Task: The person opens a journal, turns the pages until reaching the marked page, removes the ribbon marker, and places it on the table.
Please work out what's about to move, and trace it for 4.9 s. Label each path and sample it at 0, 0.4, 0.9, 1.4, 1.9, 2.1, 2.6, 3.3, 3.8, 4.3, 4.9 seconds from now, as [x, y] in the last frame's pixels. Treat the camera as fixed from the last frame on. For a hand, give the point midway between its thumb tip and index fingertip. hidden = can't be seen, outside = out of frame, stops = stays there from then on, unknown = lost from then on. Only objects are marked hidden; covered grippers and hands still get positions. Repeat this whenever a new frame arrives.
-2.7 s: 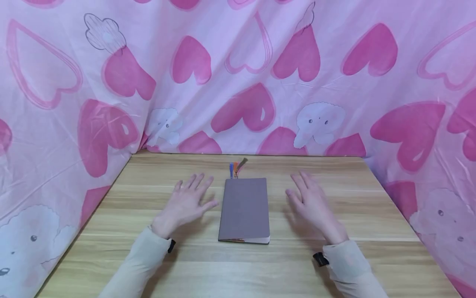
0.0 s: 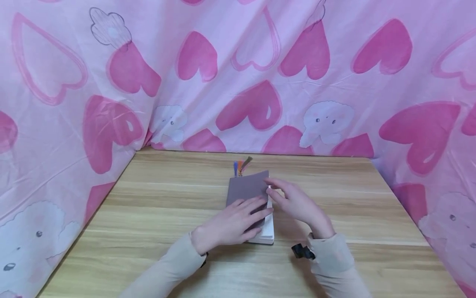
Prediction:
gray-brown journal: [249, 208] [249, 209] [249, 209] [243, 209] [231, 209] [230, 208] [230, 208] [230, 207] [231, 207] [238, 207] [237, 205]
left hand: [267, 222] [253, 222] [239, 215] [223, 212] [211, 203] [214, 203] [215, 205] [214, 205] [221, 198] [239, 196] [228, 201]
right hand: [266, 187] [262, 190] [257, 211] [254, 220] [253, 226] [251, 225] [252, 227] [251, 232] [241, 221] [239, 200] [226, 217]

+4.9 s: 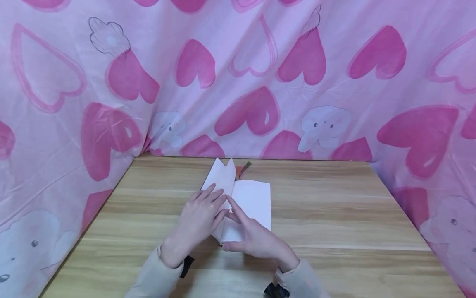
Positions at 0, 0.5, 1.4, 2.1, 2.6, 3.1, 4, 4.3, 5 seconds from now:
left hand: [226, 206] [218, 206] [207, 207] [206, 207] [206, 207] [205, 206] [209, 201] [216, 205] [240, 216]
right hand: [225, 223] [236, 233] [247, 236] [246, 238] [246, 236] [254, 238] [253, 218] [248, 206] [244, 199]

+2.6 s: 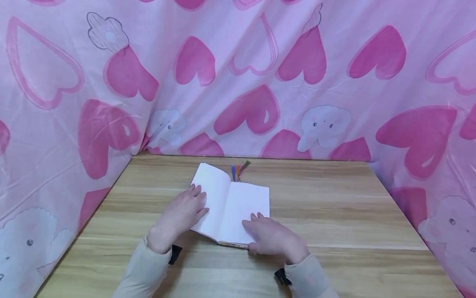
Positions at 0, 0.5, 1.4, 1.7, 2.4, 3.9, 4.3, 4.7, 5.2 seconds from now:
gray-brown journal: [228, 212] [227, 211] [228, 210] [231, 210] [238, 210] [230, 212] stops
left hand: [206, 206] [204, 205] [208, 201] [216, 205] [240, 215] [214, 214] [210, 211] stops
right hand: [246, 236] [253, 238] [252, 218] [247, 205] [244, 198] [240, 234] [243, 236] [246, 235] [251, 229]

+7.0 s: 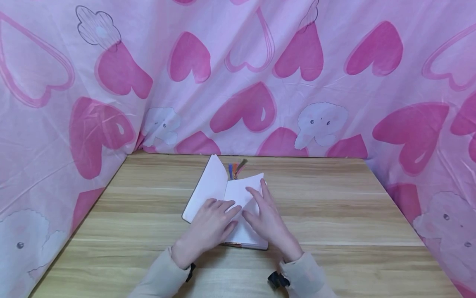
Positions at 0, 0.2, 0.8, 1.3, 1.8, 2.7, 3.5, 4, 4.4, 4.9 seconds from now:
left hand: [240, 217] [240, 214] [239, 214] [225, 217] [219, 220] [215, 218] [211, 215] [211, 212] [226, 215] [241, 220]
right hand: [245, 202] [246, 197] [241, 203] [231, 220] [233, 237] [241, 237] [246, 234] [250, 229] [253, 221] [255, 209]

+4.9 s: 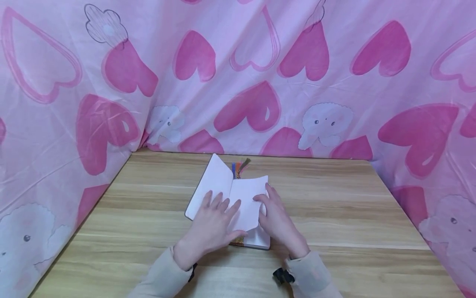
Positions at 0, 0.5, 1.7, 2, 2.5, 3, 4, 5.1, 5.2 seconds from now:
yellow bookmark with blue tassel: [238, 238] [238, 238] [238, 238] [238, 238] [238, 238] [238, 238] [235, 210] [246, 199] [250, 195]
left hand: [244, 219] [242, 211] [233, 214] [225, 213] [218, 207] [213, 198] [204, 195] stops
right hand: [257, 208] [253, 194] [220, 234] [220, 245] [236, 224] [249, 201] [248, 198] [253, 193] [257, 188]

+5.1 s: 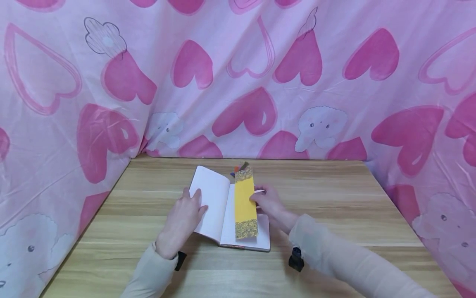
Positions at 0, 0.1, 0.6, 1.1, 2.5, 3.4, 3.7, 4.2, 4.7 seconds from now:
yellow bookmark with blue tassel: [245, 202] [249, 199] [276, 177] [285, 198] [283, 216] stops
right hand: [252, 195] [255, 191] [284, 170] [293, 191] [291, 211] [271, 206] [263, 210] [249, 229] [251, 232]

